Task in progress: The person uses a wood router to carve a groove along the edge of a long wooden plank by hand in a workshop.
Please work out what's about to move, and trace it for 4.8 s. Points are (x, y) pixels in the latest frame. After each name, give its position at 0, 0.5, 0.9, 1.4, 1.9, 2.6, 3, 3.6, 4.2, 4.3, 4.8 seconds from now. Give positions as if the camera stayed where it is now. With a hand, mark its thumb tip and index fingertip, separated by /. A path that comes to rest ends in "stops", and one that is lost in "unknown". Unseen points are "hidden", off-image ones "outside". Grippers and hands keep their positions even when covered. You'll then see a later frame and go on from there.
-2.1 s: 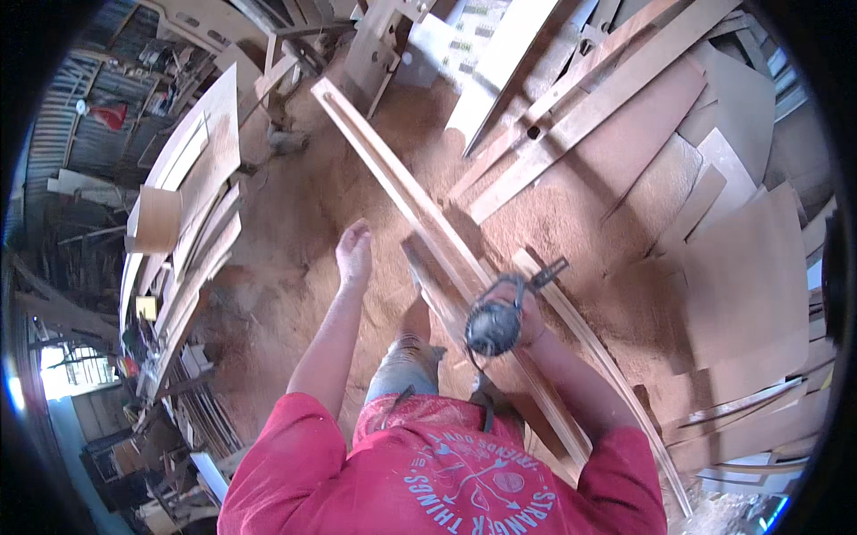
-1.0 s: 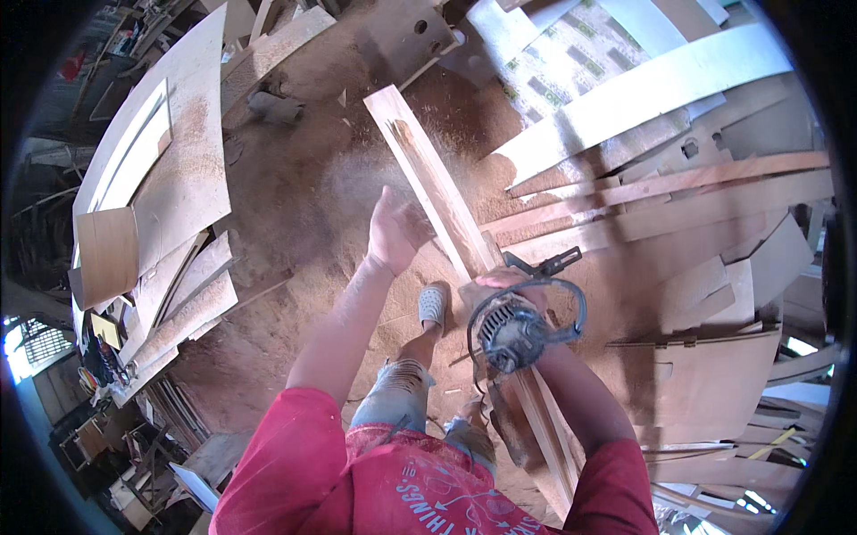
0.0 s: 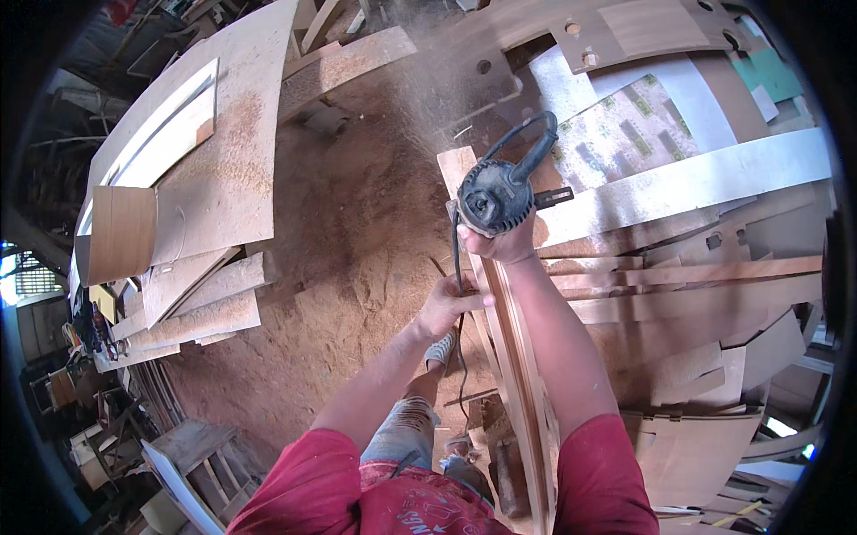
handheld wood router: (494, 199) (489, 175) (489, 167) (503, 187) (500, 199) (522, 194) (523, 197) (516, 178) (514, 172) (513, 173) (540, 236)
left hand: (483, 295)/(487, 283) (493, 300)/(484, 286) (492, 302)/(488, 286) (495, 302)/(487, 288) (497, 304)/(493, 287) (505, 307)/(498, 293) (504, 309)/(495, 296) (505, 309)/(490, 299) (505, 308)/(493, 298) (507, 307)/(491, 299) (508, 308)/(503, 291)
right hand: (459, 228)/(466, 191) (451, 208)/(462, 170) (452, 200)/(465, 163) (471, 191)/(474, 165) (467, 226)/(482, 187) (479, 223)/(494, 184) (474, 220)/(483, 177) (473, 208)/(489, 169) (474, 203)/(494, 159) (474, 204)/(495, 159) (489, 257)/(500, 210)

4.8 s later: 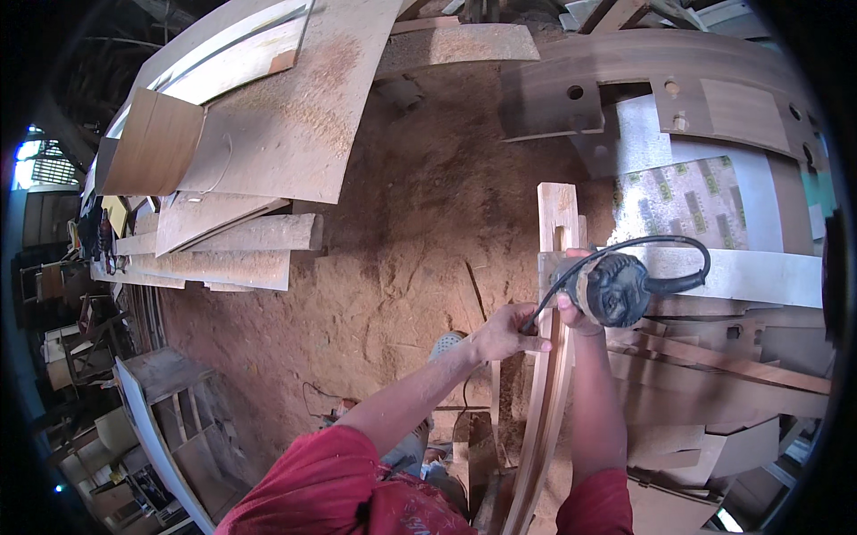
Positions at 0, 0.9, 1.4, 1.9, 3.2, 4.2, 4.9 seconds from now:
handheld wood router: (607, 289) (607, 237) (610, 252) (607, 223) (647, 410) (555, 520) outside
left hand: (552, 347)/(549, 328) (551, 347)/(542, 331) (550, 349)/(549, 329) (551, 346)/(538, 333) (544, 341)/(543, 270) (563, 526)/(589, 498) outside
right hand: (553, 293)/(575, 250) (551, 247)/(578, 208) (551, 250)/(579, 207) (554, 240)/(578, 204) (601, 418)/(651, 389) (525, 517)/(560, 517) outside

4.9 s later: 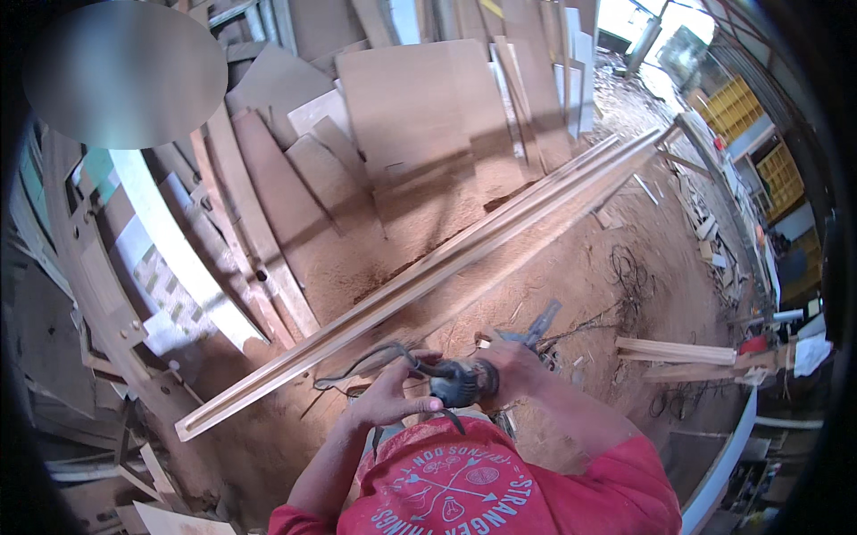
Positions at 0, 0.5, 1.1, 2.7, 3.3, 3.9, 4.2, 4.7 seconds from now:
handheld wood router: (469, 381) (576, 407) (603, 388) (674, 341) (662, 241) (657, 206) (662, 209) (664, 221)
long grooved wooden plank: (428, 274) (428, 274) (428, 274) (576, 191) (581, 187) (591, 185) (595, 186) (584, 178)
left hand: (436, 404)/(433, 356) (417, 403)/(405, 384) (415, 382)/(409, 367) (576, 198)/(555, 186) (569, 192)/(541, 201) (572, 196)/(548, 204) (559, 211)/(538, 219) (566, 185)/(545, 201)
right hand: (478, 398)/(481, 366) (571, 429)/(589, 404) (585, 403)/(597, 394) (689, 327)/(676, 324) (674, 237)/(662, 232) (666, 197)/(651, 200) (670, 200)/(657, 205) (672, 209)/(660, 216)

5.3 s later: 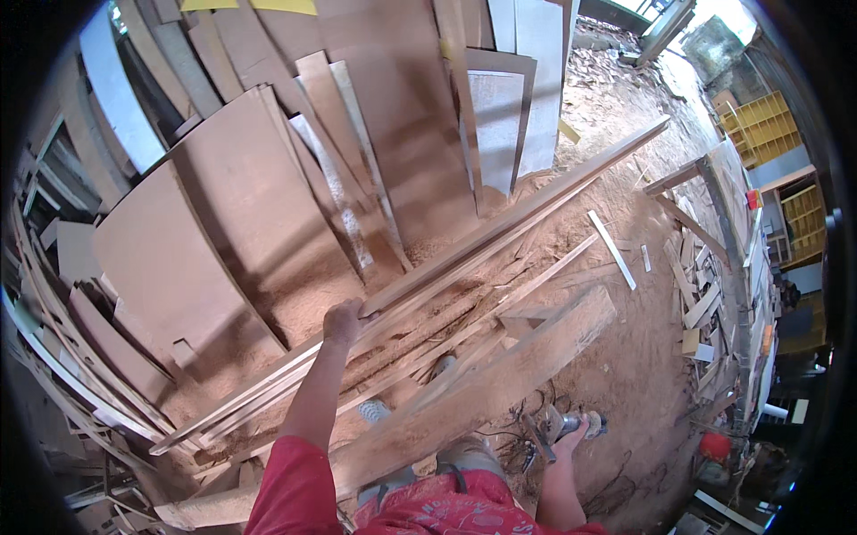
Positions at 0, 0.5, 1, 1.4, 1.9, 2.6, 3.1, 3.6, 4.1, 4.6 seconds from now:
handheld wood router: (565, 427) (576, 427) (577, 417) (577, 424) (587, 450) (601, 472) (656, 424) (686, 327) (639, 282) (592, 275)
long grooved wooden plank: (395, 294) (427, 278) (433, 268) (610, 236) stops
left hand: (376, 316)/(358, 312) (412, 294)/(406, 280) (408, 271)/(386, 265) (422, 315)/(411, 315) (444, 374)/(439, 364) (589, 373)/(578, 369) (610, 334)/(604, 328) (594, 295)/(588, 297) (586, 302)/(587, 302) (599, 299)/(599, 303)
right hand: (587, 414)/(567, 410) (594, 410)/(577, 408) (597, 400)/(582, 402) (596, 413)/(581, 411) (610, 454)/(599, 443) (620, 479)/(614, 465) (676, 428)/(666, 419) (706, 318)/(692, 314) (650, 269)/(642, 273) (594, 264)/(590, 269)

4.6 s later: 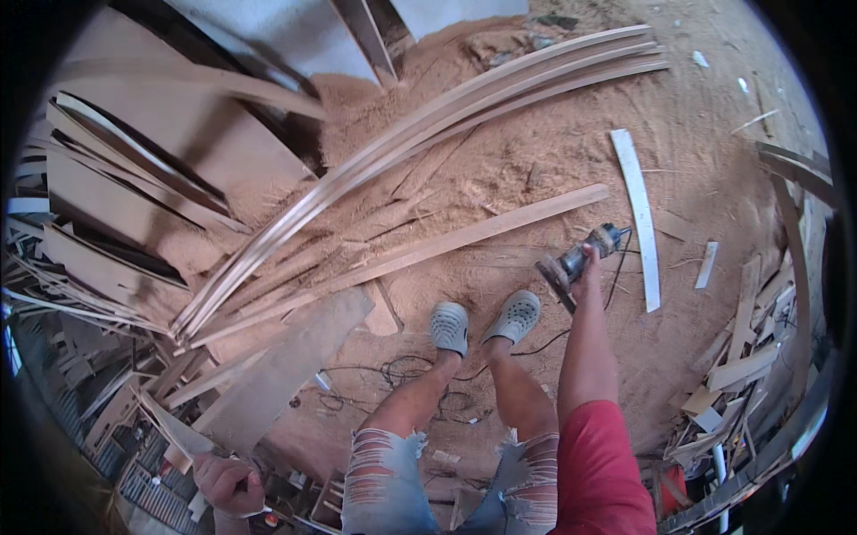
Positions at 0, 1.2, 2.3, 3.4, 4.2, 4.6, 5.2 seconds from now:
long wooden plank: (382, 266) (333, 233) hidden hidden outside (221, 532) (220, 508)
left hand: (255, 469)/(247, 473) (280, 434)/(273, 426) unknown
right hand: (588, 243)/(581, 246) (221, 348)/(227, 335) unknown

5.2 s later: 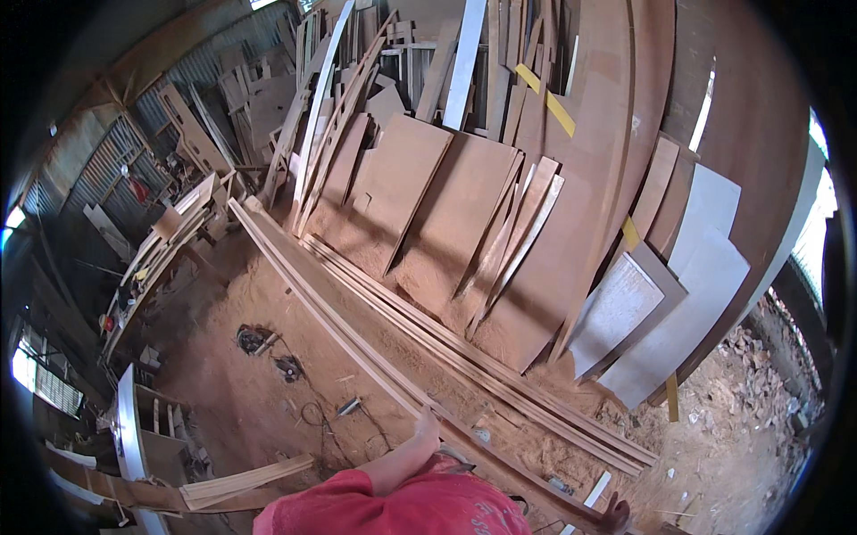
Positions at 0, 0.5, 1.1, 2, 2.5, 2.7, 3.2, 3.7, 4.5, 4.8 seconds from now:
long wooden plank: (418, 405) (426, 389) (529, 462) (561, 492) (552, 487) stops
left hand: (429, 403)/(439, 408) (425, 382)/(432, 388) (499, 370)/(496, 364) (550, 532)/(560, 523) outside outside outside outside (464, 522)/(470, 507) (474, 503)/(481, 490)
right hand: (615, 492)/(614, 510) (593, 485)/(595, 498) (549, 454)/(550, 468) (509, 483)/(525, 475) outside outside outside outside (535, 511)/(529, 512) (545, 477)/(532, 480)

